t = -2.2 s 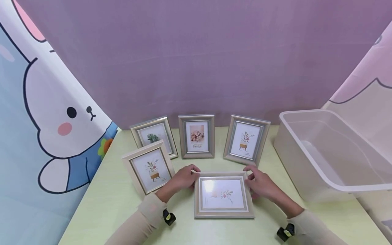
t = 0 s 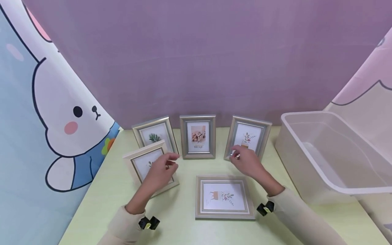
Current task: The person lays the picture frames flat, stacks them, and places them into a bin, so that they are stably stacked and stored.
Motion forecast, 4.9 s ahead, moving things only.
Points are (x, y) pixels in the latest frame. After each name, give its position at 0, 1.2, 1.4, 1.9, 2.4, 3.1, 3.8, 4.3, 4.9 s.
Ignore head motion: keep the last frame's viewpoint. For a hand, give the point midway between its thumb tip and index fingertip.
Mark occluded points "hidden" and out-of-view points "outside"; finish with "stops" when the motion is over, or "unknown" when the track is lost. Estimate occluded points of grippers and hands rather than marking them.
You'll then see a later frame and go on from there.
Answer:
cream frame with potted plant print: (150, 168) (150, 168) (150, 168) (150, 168) (151, 171) (151, 170) (153, 170) (157, 166) (167, 162)
left hand: (177, 161) (120, 171) (124, 173) (132, 178) (133, 181) (132, 179) (133, 176) (136, 168) (145, 162)
right hand: (229, 153) (162, 142) (150, 143) (139, 148) (139, 150) (140, 150) (141, 148) (152, 145) (169, 143)

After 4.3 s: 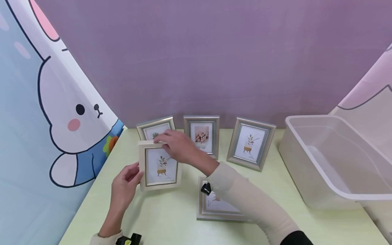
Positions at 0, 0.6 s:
cream frame with potted plant print: (160, 165) (171, 163)
left hand: (140, 168) (149, 161)
right hand: (157, 144) (174, 143)

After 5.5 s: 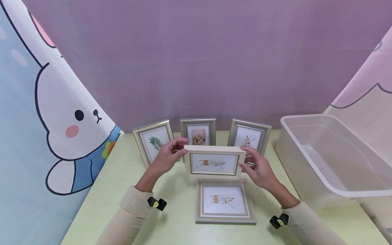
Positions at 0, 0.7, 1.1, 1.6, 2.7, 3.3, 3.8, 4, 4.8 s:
cream frame with potted plant print: (214, 163) (217, 175) (217, 184) (217, 189) (221, 193) (215, 197) stops
left hand: (187, 146) (192, 151) (196, 160) (199, 171) (200, 177) (199, 178) (185, 168) (174, 164) (140, 155)
right hand: (240, 157) (242, 159) (242, 167) (243, 174) (244, 182) (244, 181) (240, 164) (233, 156) (181, 128)

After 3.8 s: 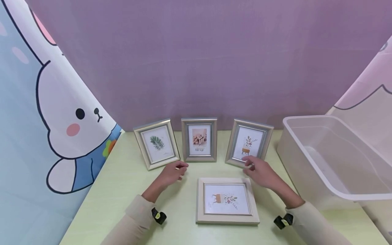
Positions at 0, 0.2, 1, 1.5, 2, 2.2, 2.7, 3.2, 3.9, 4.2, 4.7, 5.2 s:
gold frame with green leaf print: (157, 144) (157, 144) (157, 144) (157, 144) (158, 143) (158, 143) (158, 144) (156, 144) (163, 144) (170, 147) (183, 147) (195, 150)
left hand: (185, 168) (174, 164) (140, 155) (141, 154) (143, 154) (143, 154) (143, 154) (138, 154) (141, 149) (147, 147) (161, 142) (175, 141)
right hand: (241, 165) (234, 156) (182, 128) (156, 124) (156, 125) (157, 126) (158, 126) (154, 125) (163, 130) (174, 132) (194, 134) (211, 140)

